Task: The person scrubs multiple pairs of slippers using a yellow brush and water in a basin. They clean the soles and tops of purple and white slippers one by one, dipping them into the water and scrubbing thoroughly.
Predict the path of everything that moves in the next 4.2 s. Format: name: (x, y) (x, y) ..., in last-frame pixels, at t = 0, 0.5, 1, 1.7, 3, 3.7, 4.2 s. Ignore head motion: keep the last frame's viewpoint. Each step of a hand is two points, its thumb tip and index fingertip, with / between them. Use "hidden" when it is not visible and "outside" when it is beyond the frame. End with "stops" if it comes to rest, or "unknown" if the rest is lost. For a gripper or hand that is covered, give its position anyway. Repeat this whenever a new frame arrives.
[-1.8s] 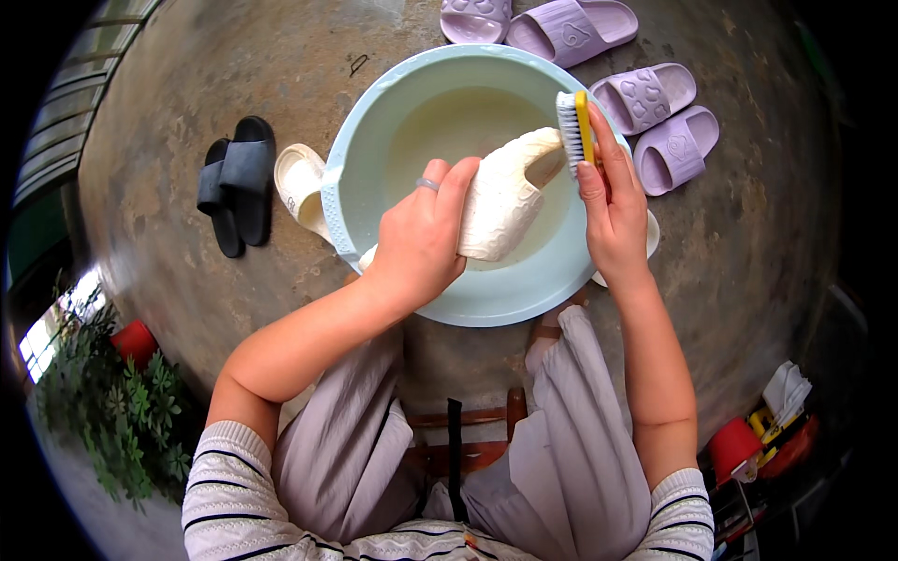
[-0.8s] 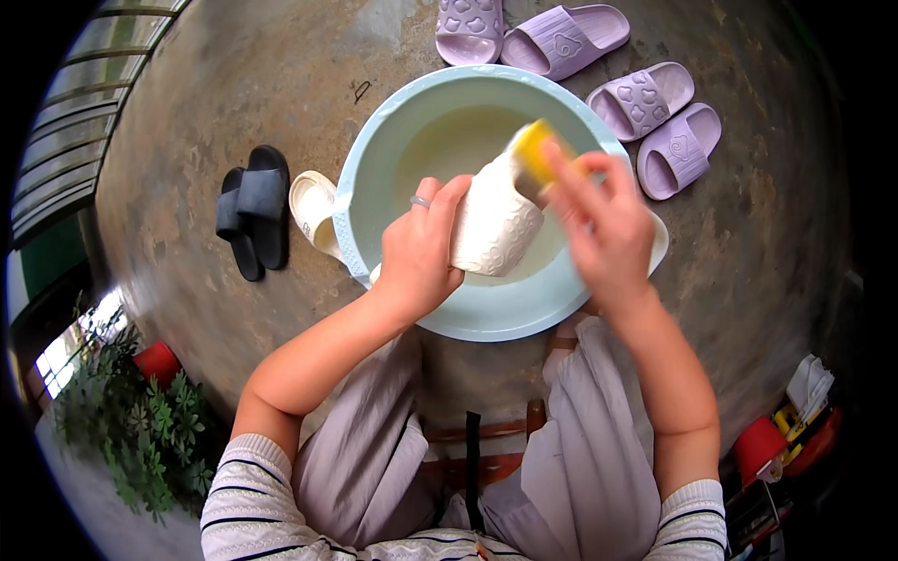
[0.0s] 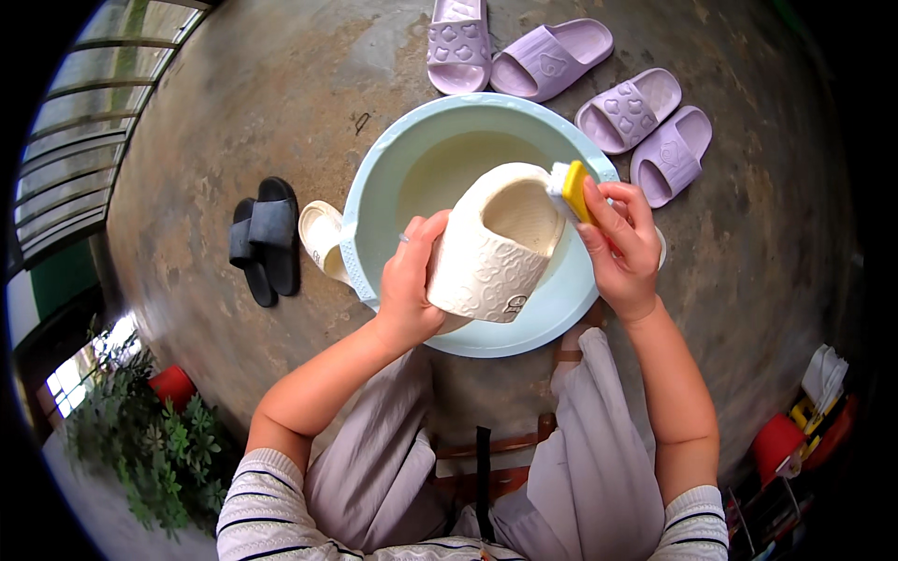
white slipper with cartoon print: (491, 248) (480, 253) (479, 257) (487, 277) (460, 248) (477, 236) (479, 250)
yellow scrub brush with red handle: (575, 196) (525, 201) (549, 224) (526, 216) (547, 216) (515, 211) (526, 213)
left hand: (476, 277)/(458, 210) (460, 265)/(448, 208) (464, 267)/(459, 198) (462, 279)/(462, 218) (440, 247)/(426, 188) (458, 259)/(432, 211) (465, 255)/(449, 213)
right hand: (571, 221)/(572, 178) (542, 232)/(519, 198) (557, 244)/(532, 210) (544, 244)/(522, 208) (555, 235)/(560, 182) (527, 252)/(505, 213) (535, 257)/(514, 216)

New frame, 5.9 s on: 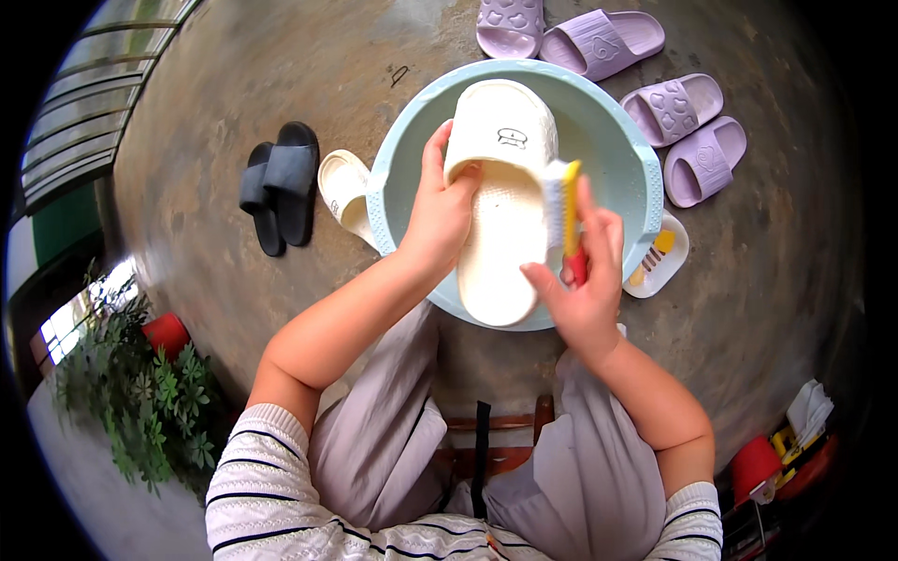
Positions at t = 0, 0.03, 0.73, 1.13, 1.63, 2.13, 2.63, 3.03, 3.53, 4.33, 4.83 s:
white slipper with cartoon print: (502, 201) (506, 203) (508, 191) (490, 174) (492, 176) (477, 172) (522, 236) (518, 215) (520, 217) (517, 211) (516, 253)
yellow scrub brush with red handle: (565, 217) (581, 211) (584, 187) (580, 208) (509, 191) (510, 201) (540, 205) (534, 227) (528, 230) (552, 266) (606, 219)
left hand: (485, 169)/(463, 121) (485, 169)/(461, 122) (444, 132)/(528, 139) (428, 119)/(511, 116) (453, 131)/(516, 128) (454, 141)/(510, 151) (499, 179)/(547, 192) (487, 165)/(542, 172) (499, 178)/(548, 192) (528, 244)/(545, 200) (505, 244)/(541, 236)
right hand: (535, 249)/(578, 179) (536, 246)/(585, 175) (564, 218)/(596, 153) (585, 248)/(592, 174) (529, 237)/(530, 175) (537, 261)/(532, 205) (560, 260)/(556, 204) (549, 279)/(544, 227) (551, 276)/(548, 235) (555, 284)/(555, 244) (619, 266)/(624, 227)

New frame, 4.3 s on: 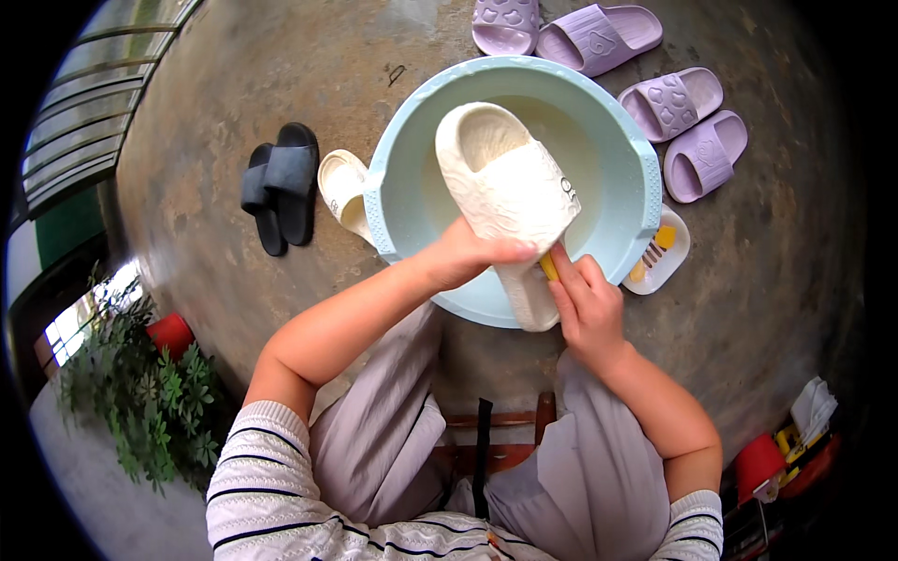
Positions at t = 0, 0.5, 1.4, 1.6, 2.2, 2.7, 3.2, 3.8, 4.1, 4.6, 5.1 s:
white slipper with cartoon print: (511, 208) (511, 250) (545, 181) (543, 191) (515, 191) (503, 190) (547, 200) (518, 193) (519, 194) (520, 188) (518, 181)
yellow scrub brush with red handle: (547, 262) (600, 215) (629, 191) (615, 187) (611, 179) (615, 176) (627, 190) (586, 193) (585, 196) (582, 184) (547, 214)
left hand: (521, 241)/(539, 196) (497, 241)/(536, 232) (530, 205)/(565, 163) (532, 210)/(565, 176) (513, 199)/(540, 141) (476, 219)/(491, 201) (507, 241)/(539, 215) (518, 219)/(512, 187) (512, 231)/(519, 200) (512, 232)/(517, 197) (515, 218)/(513, 199)
right hand: (550, 280)/(550, 240) (615, 262)/(619, 222) (635, 226)/(646, 189) (623, 219)/(631, 186) (611, 213)/(628, 172) (585, 214)/(591, 190) (557, 232)/(597, 199) (603, 231)/(610, 180) (592, 250)/(596, 199) (597, 228)/(597, 178) (565, 263)/(562, 218)

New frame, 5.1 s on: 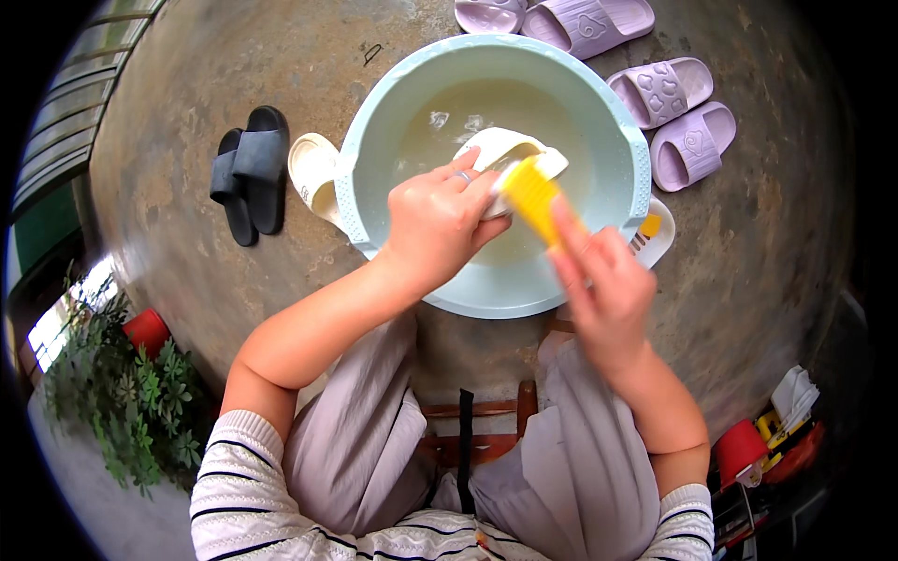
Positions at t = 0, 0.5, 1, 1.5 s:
white slipper with cartoon print: (502, 165) (499, 174) (484, 186) (478, 194)
yellow scrub brush with red handle: (536, 202) (572, 194) (552, 192) (545, 195)
left hand: (499, 205)/(497, 184) (489, 212)/(489, 185) (474, 219)/(481, 195) (462, 232)/(471, 201)
right hand: (553, 254)/(553, 207) (574, 244)/(587, 192) (570, 239)/(575, 189) (555, 233)/(562, 190)

